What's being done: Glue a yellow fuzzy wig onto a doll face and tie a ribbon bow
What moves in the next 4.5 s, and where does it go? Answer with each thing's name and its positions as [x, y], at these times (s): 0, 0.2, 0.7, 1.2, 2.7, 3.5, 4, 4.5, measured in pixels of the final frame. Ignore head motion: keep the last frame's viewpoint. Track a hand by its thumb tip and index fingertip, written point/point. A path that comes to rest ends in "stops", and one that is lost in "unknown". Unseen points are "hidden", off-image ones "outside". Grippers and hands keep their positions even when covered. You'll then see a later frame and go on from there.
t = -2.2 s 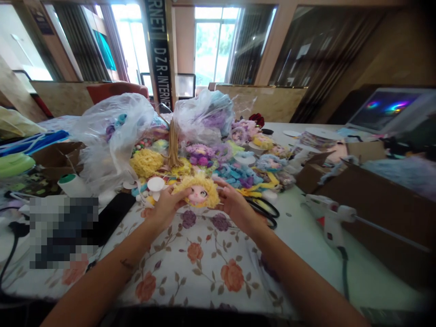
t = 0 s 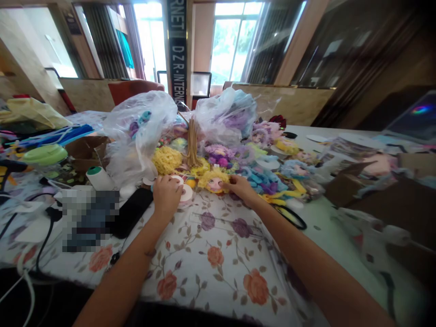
thin pale pink ribbon: hidden hidden [216, 208] [233, 234] [285, 214] [344, 218] [224, 210] [196, 212]
pink ribbon spool: [184, 195] [184, 195] [184, 195] [184, 195] [178, 201] [171, 197] [172, 201] [169, 203]
small white round disc: [176, 179] [176, 179] [176, 179] [176, 179] [186, 187] [198, 188] stops
left hand: [182, 185]/[180, 182] [179, 183]/[180, 185] [207, 211]/[210, 209] [222, 226]/[228, 224] [192, 204]/[195, 206] [186, 200]/[185, 199] [187, 201]/[189, 203] [187, 202]/[191, 203]
right hand: [220, 185]/[223, 183] [222, 184]/[225, 180] [223, 191]/[207, 203] [229, 217]/[222, 215] [354, 194]/[350, 186] outside [265, 199]/[252, 196] [201, 214]/[203, 212]

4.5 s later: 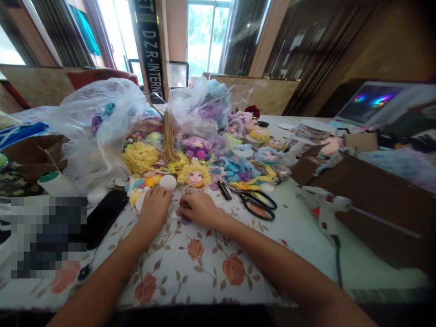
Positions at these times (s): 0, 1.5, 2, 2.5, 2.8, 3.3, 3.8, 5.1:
thin pale pink ribbon: [176, 207] [195, 210] [205, 195] [203, 202] [203, 204] stops
left hand: [166, 198]/[170, 199] [182, 195]/[183, 186] [201, 195]/[202, 195] [199, 199]/[198, 200] [199, 198]/[197, 199] [202, 203]/[198, 198] [204, 206]/[202, 197] [202, 205]/[202, 201]
right hand: [180, 209]/[183, 206] [204, 212]/[206, 218] [211, 194]/[208, 195] [207, 200]/[204, 206] [204, 205]/[206, 207] [201, 208]/[204, 211] [200, 207]/[206, 211] [207, 200]/[207, 206]

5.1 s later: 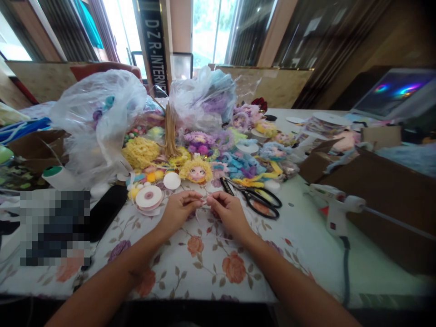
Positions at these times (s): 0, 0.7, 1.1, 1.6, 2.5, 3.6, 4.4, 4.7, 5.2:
thin pale pink ribbon: [204, 203] [205, 205] [205, 200] [204, 205] [195, 204] [201, 203] [203, 200] [202, 201] [200, 203]
left hand: [203, 202]/[203, 197] [202, 209]/[208, 206] [201, 200]/[203, 198] [205, 204]/[204, 207] [193, 188]/[191, 191] [200, 197]/[198, 199] [204, 201]/[202, 201] [202, 200]/[202, 187] [200, 200]/[199, 194]
right hand: [208, 197]/[208, 203] [209, 197]/[210, 204] [210, 198]/[210, 205] [207, 200]/[206, 204] [199, 213]/[201, 216] [201, 209]/[201, 201] [201, 206]/[199, 207] [202, 205]/[204, 214] [202, 210]/[202, 216]

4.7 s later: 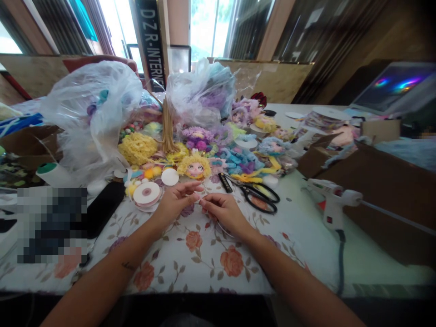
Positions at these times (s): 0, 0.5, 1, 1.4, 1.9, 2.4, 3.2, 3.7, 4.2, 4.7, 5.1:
left hand: [200, 195]/[200, 183] [197, 196]/[197, 190] [193, 186]/[199, 183] [203, 197]/[201, 198] [198, 192]/[196, 196] [191, 186]/[191, 190] [189, 184]/[187, 186] [198, 193]/[195, 195] [198, 193]/[195, 195] [192, 186]/[189, 188] [185, 180]/[182, 181]
right hand: [200, 201]/[202, 210] [200, 205]/[200, 212] [201, 201]/[204, 209] [201, 200]/[201, 206] [198, 207]/[197, 211] [200, 208]/[200, 210] [201, 204]/[204, 208] [210, 199]/[207, 198] [209, 193]/[204, 193] [217, 186]/[211, 192] [209, 200]/[207, 197]

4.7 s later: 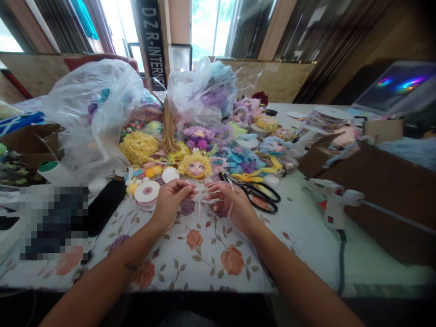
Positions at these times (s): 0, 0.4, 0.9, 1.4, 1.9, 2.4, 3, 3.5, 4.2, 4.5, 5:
left hand: [193, 185]/[190, 187] [186, 178]/[182, 180] [186, 181]/[185, 181] [191, 182]/[188, 184] [198, 191]/[196, 194] [204, 198]/[202, 200] [201, 197]/[198, 198] [202, 195]/[199, 195] [200, 192]/[198, 193] [200, 192]/[197, 193] [202, 198]/[200, 197]
right hand: [218, 184]/[212, 191] [210, 199]/[208, 196] [206, 200]/[202, 200] [201, 204]/[203, 210] [207, 197]/[207, 199] [208, 195]/[208, 195] [206, 195]/[205, 194] [202, 198]/[200, 198] [201, 199]/[201, 198] [204, 196]/[203, 197] [200, 202]/[202, 198]

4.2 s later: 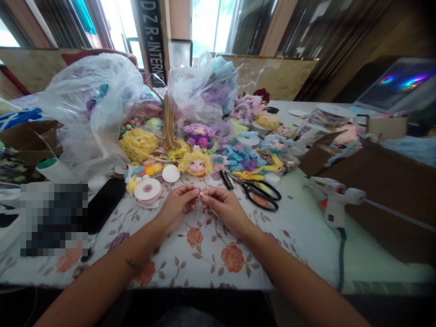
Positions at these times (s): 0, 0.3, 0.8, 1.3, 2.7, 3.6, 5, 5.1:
left hand: [201, 190]/[199, 190] [200, 189]/[197, 190] [203, 196]/[201, 195] [202, 198]/[203, 195] [202, 198]/[203, 199] stops

